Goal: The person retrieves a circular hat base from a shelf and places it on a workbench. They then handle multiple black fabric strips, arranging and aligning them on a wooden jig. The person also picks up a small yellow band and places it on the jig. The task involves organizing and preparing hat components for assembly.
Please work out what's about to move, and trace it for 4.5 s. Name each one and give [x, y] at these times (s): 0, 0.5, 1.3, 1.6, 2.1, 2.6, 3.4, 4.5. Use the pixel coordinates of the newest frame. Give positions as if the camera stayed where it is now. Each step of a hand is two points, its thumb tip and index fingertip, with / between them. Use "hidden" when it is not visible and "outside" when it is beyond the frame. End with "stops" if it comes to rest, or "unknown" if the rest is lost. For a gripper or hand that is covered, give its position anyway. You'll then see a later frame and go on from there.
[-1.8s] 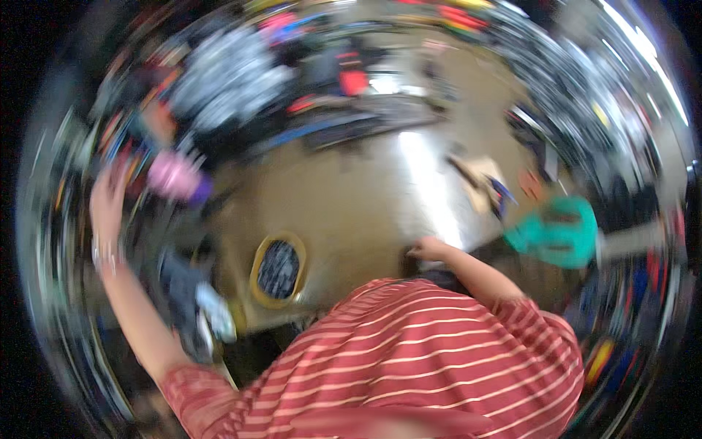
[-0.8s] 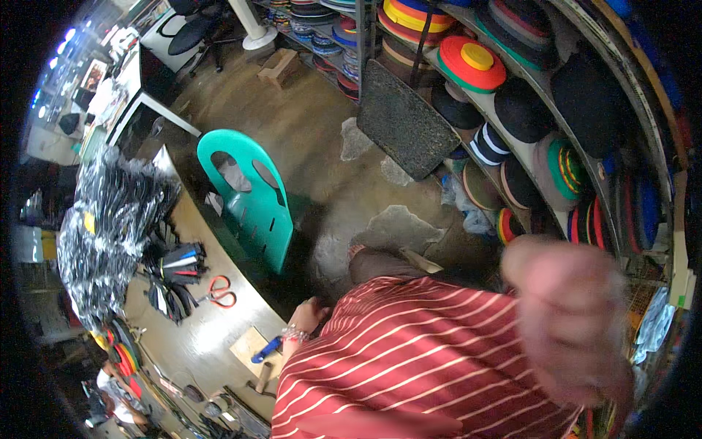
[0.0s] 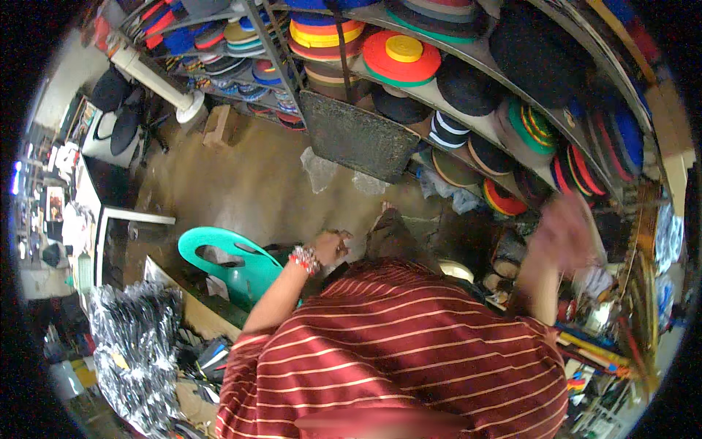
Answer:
large black webbing roll: [468, 86] [468, 86] [468, 86] [468, 86] [468, 86] [468, 86] [456, 67] [302, 379]
medium black webbing roll: hidden [460, 93] [466, 81] [470, 82] [422, 97] [456, 77] hidden hidden
left hand: [345, 249]/[346, 236] [430, 108]/[431, 107] [494, 95]/[469, 84] [487, 94]/[459, 88] [423, 95]/[407, 98] [442, 71]/[435, 76] [428, 88]/[435, 99] [319, 381]/[318, 391]
right hand: [563, 217]/[564, 203] [459, 84]/[467, 73] unknown

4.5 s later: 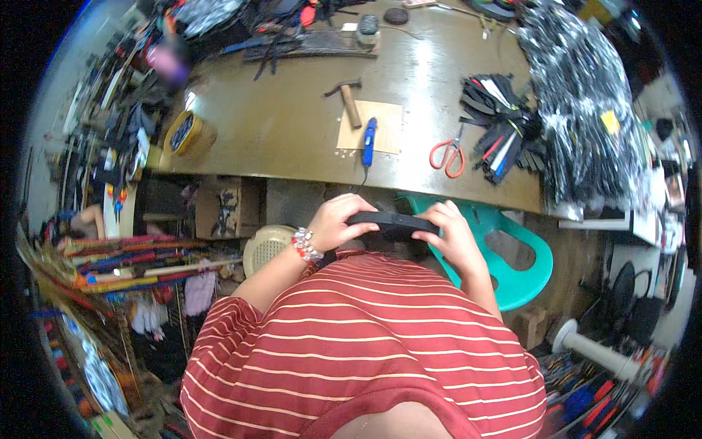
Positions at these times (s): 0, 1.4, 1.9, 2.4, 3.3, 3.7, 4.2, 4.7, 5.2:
large black webbing roll: [393, 224] [263, 134] stops
small dark brown webbing roll: [396, 15] [396, 15] [398, 18] [409, 16] [417, 303] [449, 365] [511, 375] [511, 383] [500, 384]
wooden-handled hammer: [349, 102] [453, 141] [454, 150] [454, 159] stops
left hand: [375, 228]/[372, 213] [244, 85]/[242, 80] [239, 86]/[235, 80] [240, 85]/[235, 79] [399, 274]/[407, 275] [447, 351]/[445, 349] [513, 363]/[511, 360] [513, 374]/[510, 372] [500, 378]/[498, 374]
right hand: [419, 238]/[421, 220] [451, 137]/[470, 139] [394, 29]/[415, 21] [400, 28]/[423, 21] [398, 298]/[430, 317] [440, 372]/[448, 375] [499, 379]/[499, 381] [497, 398]/[487, 406] [486, 407]/[476, 417]

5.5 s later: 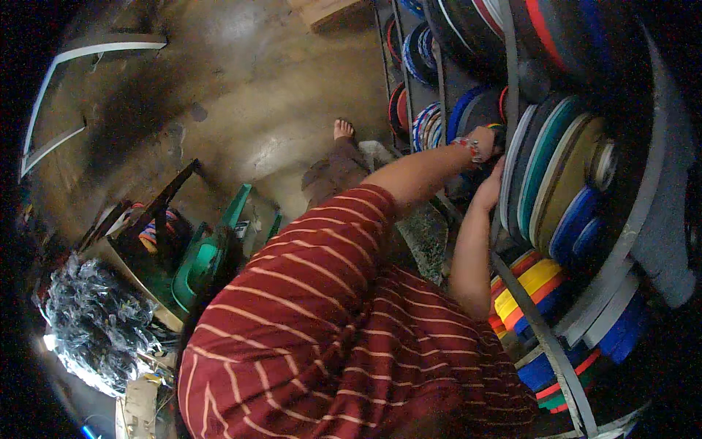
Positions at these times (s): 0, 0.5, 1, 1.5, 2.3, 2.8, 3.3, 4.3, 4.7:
yellow-handled pliers: [114, 326] [114, 326] [114, 326] [114, 326] [111, 318] [165, 360] [292, 411] [355, 378] hidden
left hand: [486, 147]/[480, 136] [408, 119]/[401, 106] [293, 358]/[286, 346] [266, 386]/[264, 384] [237, 360]/[228, 361] [227, 357]/[220, 360] [296, 394]/[287, 397] [358, 372]/[362, 375] [283, 390]/[281, 392]
right hand: [500, 159]/[515, 160] [396, 153]/[411, 125] [241, 298]/[223, 292] [205, 333]/[199, 329] [117, 307]/[111, 302] [160, 348]/[164, 348] [280, 414]/[283, 411] [333, 313]/[331, 307] [302, 309]/[301, 301]

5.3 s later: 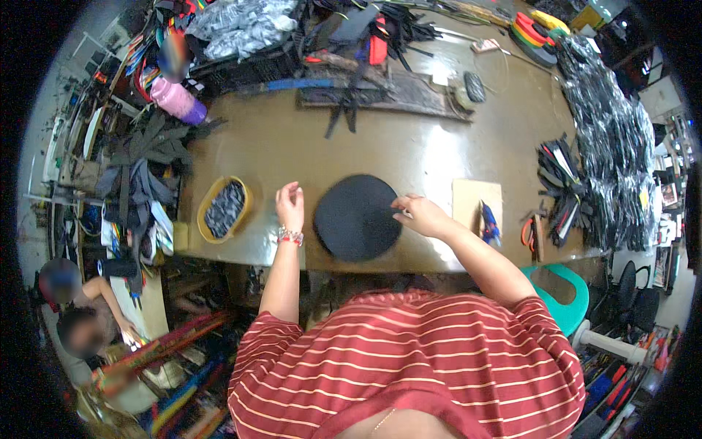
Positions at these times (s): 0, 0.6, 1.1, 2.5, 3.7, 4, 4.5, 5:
large black webbing roll: [359, 217] [360, 221] [360, 221] [355, 222] [355, 222] [364, 220] [402, 211] [394, 204]
wooden cutting jig with blue ruler: [384, 94] [382, 100] [375, 120] [373, 132] stops
left hand: [300, 188]/[296, 183] [314, 114]/[306, 109] [295, 140]/[286, 134] [329, 208]/[311, 195] [333, 201]/[325, 193] [339, 201]/[332, 198] [383, 213]/[388, 207] [382, 208]/[385, 203]
right hand: [398, 217]/[396, 207] [495, 104]/[502, 107] [481, 95]/[489, 108] [548, 189]/[548, 157] [415, 225]/[422, 216] [392, 231]/[402, 226] [398, 226]/[402, 205] [399, 211]/[403, 199]

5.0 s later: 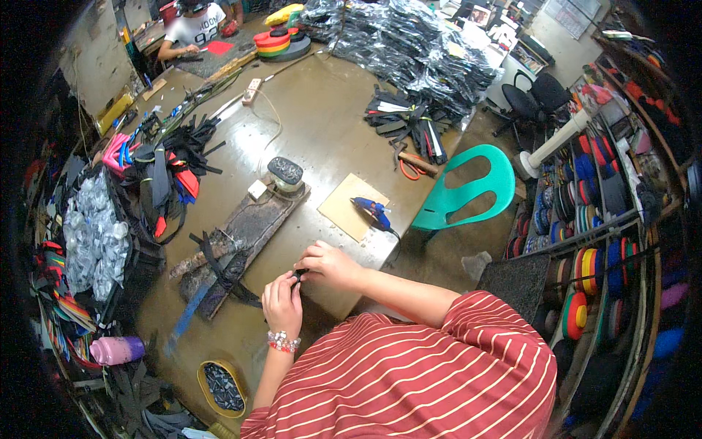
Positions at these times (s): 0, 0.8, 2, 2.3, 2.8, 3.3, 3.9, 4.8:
large black webbing roll: [299, 275] [291, 278] [285, 284] [286, 277] [292, 273] [292, 271] [296, 308] [328, 85]
left hand: [295, 286]/[293, 282] [288, 281]/[284, 276] [283, 280]/[275, 270] [284, 273]/[276, 274] [283, 268]/[275, 266] [281, 277]/[276, 276] [300, 323]/[295, 320] [253, 394]/[255, 392]
right hand: [306, 276]/[300, 266] [298, 269]/[301, 262] [289, 265]/[293, 260] [287, 261]/[289, 258] [292, 259]/[295, 257] [278, 164]/[280, 163] [300, 269]/[318, 292] [324, 240]/[314, 233]

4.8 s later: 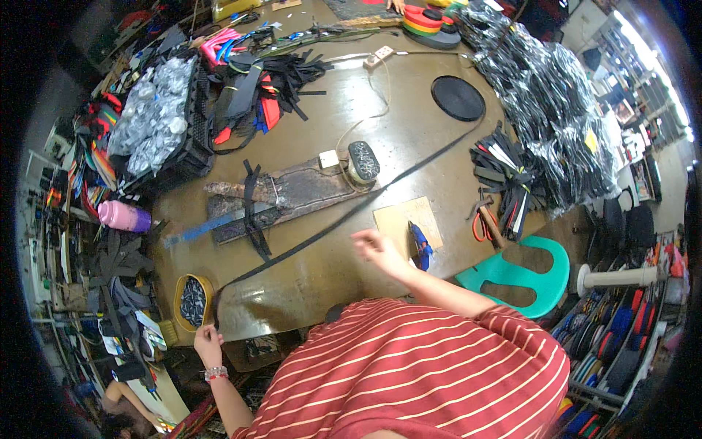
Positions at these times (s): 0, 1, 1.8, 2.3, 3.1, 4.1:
left hand: [214, 325]/[217, 324] [229, 258]/[234, 261] [217, 278]/[216, 282] [246, 275]/[242, 275] [246, 324]/[244, 322] [313, 312]/[308, 310]
right hand: [360, 247]/[355, 233] [284, 236]/[289, 231] unknown

